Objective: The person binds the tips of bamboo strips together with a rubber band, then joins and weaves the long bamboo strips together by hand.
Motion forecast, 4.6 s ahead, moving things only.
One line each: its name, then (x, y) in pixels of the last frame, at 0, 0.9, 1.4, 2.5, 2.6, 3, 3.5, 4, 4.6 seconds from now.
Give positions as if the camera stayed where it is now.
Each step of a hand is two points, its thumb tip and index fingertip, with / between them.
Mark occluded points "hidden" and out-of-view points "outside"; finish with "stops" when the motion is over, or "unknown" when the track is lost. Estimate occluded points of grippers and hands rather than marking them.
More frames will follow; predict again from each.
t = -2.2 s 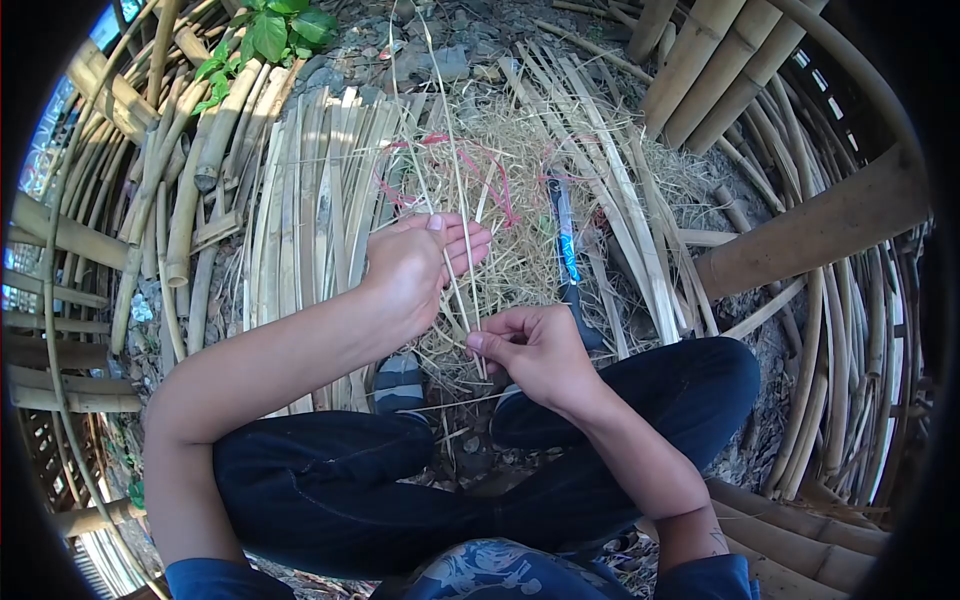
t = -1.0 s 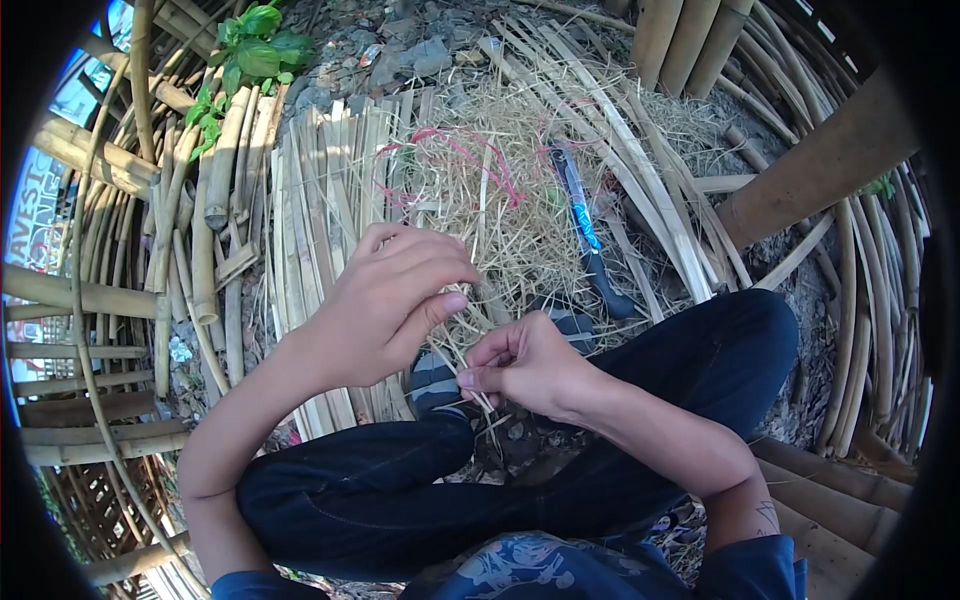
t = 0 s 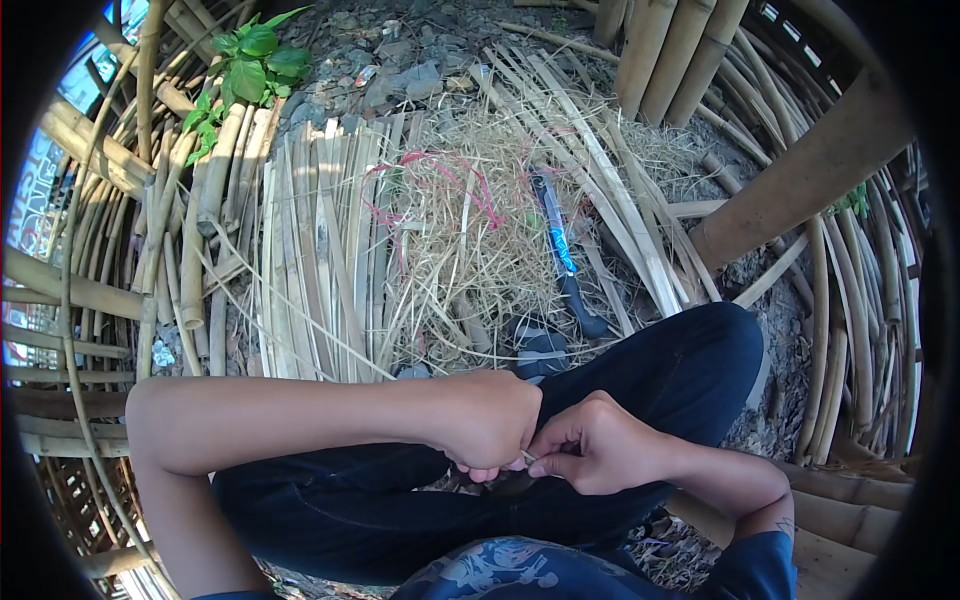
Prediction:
pair of long thin bamboo strips: (342, 354) (292, 368) (305, 374) (248, 346) (249, 331) (259, 338) (278, 370) (300, 377) (341, 369)
left hand: (515, 455)/(498, 459) (409, 349)/(404, 360) (405, 352)/(403, 367) (426, 337)/(424, 343) (418, 337)/(423, 343) (416, 336)/(422, 343) (438, 330)/(438, 341) (438, 336)/(440, 342) (447, 331)/(444, 336)
right hand: (542, 465)/(533, 460) (474, 331)/(469, 305) (449, 335)/(441, 328) (473, 323)/(469, 323) (468, 326)/(464, 321) (469, 320)/(463, 318) (472, 317)/(469, 318) (480, 317)/(472, 312) (483, 316)/(478, 307)

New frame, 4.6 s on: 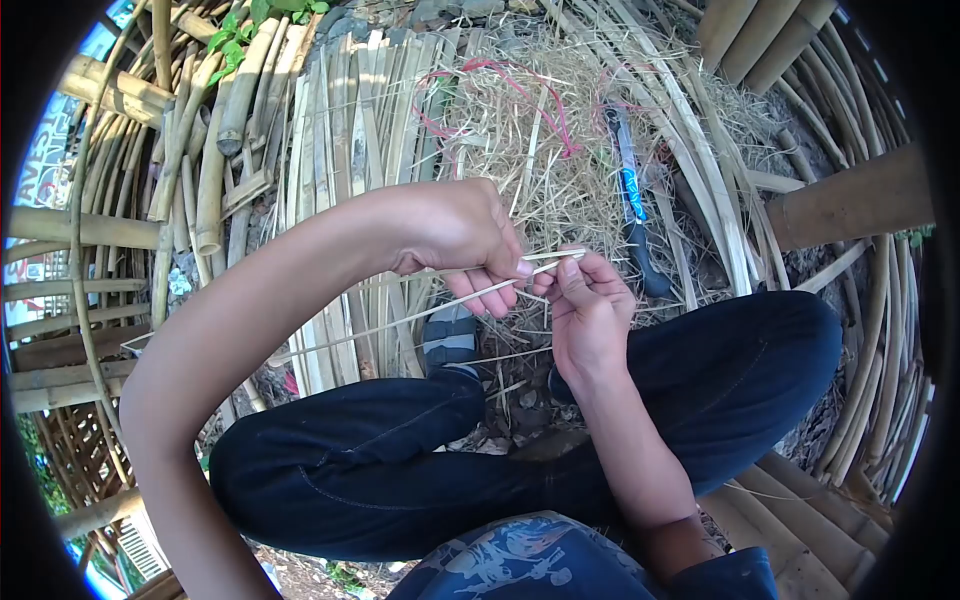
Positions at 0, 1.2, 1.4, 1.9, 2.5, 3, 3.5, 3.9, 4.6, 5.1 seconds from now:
pair of long thin bamboo strips: (375, 312) (423, 346) (423, 345) (518, 289) (522, 288) (529, 304) (540, 301) (550, 294) (557, 279) (572, 285)
left hand: (525, 273)/(516, 279) (515, 293)/(511, 305) (511, 291)/(506, 311) (509, 292)/(499, 306) (509, 295)/(499, 316) (516, 309)/(507, 333) (545, 315)/(535, 324) (552, 300)/(549, 298) (549, 290)/(552, 293) (552, 292)/(560, 299)
right hand: (566, 258)/(560, 246) (551, 274)/(549, 263) (549, 274)/(547, 263) (553, 275)/(550, 264) (551, 275)/(544, 267) (557, 278)/(554, 282) (563, 283)/(561, 289) (565, 282)/(565, 285) (564, 281)/(559, 280) (581, 289)/(580, 282)

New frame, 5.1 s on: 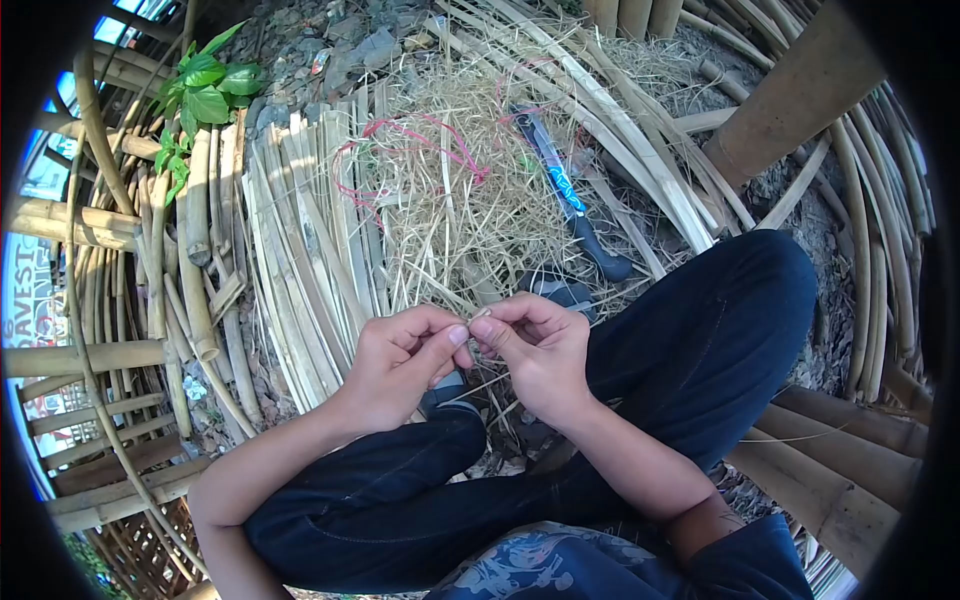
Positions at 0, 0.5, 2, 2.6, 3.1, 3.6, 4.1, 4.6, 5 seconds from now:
pair of long thin bamboo strips: (471, 319) (446, 327) (263, 359) (200, 240) (197, 153) (189, 14) (103, 73) hidden hidden
left hand: (454, 332)/(468, 335) (440, 314)/(456, 337) (451, 280)/(449, 293) (500, 304)/(520, 269) (496, 325)/(494, 326) (68, 138)/(71, 110) (62, 138)/(104, 102) (78, 142)/(123, 103) (113, 141)/(157, 109)
right hand: (478, 321)/(477, 315) (475, 327)/(464, 315) (509, 258)/(497, 263) (233, 287)/(243, 239) (211, 284)/(218, 290) (314, 211)/(309, 215) (317, 294)/(310, 297) (281, 210)/(284, 208) unknown

